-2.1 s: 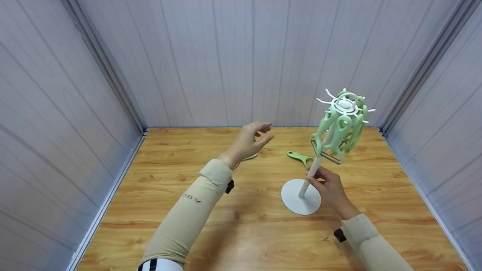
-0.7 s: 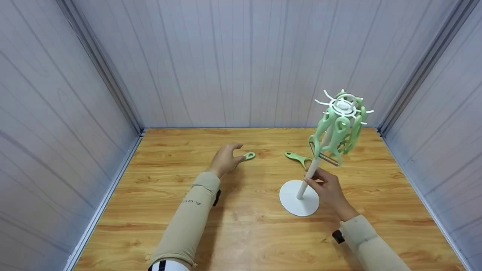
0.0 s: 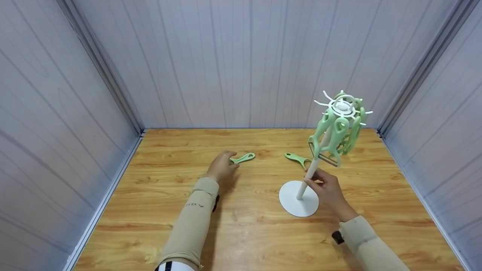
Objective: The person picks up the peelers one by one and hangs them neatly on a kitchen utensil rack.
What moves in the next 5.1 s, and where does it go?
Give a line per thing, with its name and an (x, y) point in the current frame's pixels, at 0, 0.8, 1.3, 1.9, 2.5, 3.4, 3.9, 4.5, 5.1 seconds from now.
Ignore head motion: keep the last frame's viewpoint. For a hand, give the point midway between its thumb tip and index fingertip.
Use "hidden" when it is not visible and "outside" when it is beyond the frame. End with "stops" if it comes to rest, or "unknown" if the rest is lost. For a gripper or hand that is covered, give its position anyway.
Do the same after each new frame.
light green peeler: (240, 160) (241, 160) (241, 159) (241, 161) (242, 172) (241, 173) (241, 168) (244, 155) (251, 141)
left hand: (236, 158) (234, 160) (234, 167) (236, 164) (236, 174) (236, 174) (241, 169) (244, 156) (253, 141)

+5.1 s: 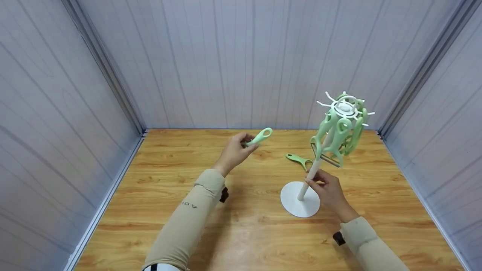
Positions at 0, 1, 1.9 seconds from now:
light green peeler: (254, 141) (286, 114) (310, 117)
left hand: (255, 141) (287, 115) (309, 118)

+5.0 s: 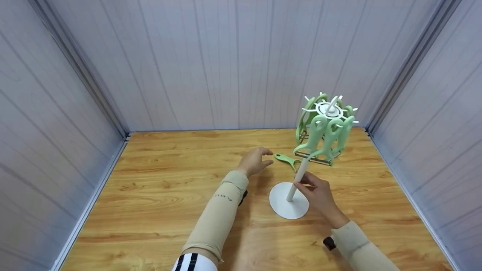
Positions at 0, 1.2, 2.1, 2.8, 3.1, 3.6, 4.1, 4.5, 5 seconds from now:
green peeler: (288, 160) (291, 160) (278, 168) (267, 173) (259, 172) (247, 171) (242, 164) (241, 164) (245, 155)
left hand: (271, 157) (285, 160) (270, 165) (261, 169) (251, 171) (242, 172) (238, 167) (239, 164) (246, 153)
right hand: (292, 177) (309, 190) (295, 176) stops

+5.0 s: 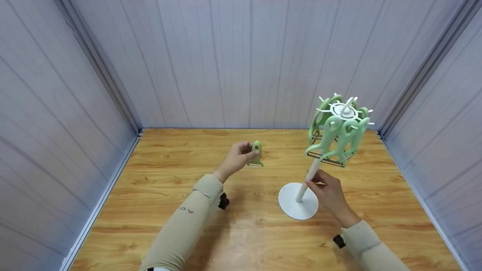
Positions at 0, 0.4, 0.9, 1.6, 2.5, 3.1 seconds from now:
green peeler: (256, 154) (261, 152) (262, 147) (282, 129) (306, 121) (316, 126)
left hand: (257, 151) (264, 141) (269, 139) (288, 122) (310, 116) (315, 123)

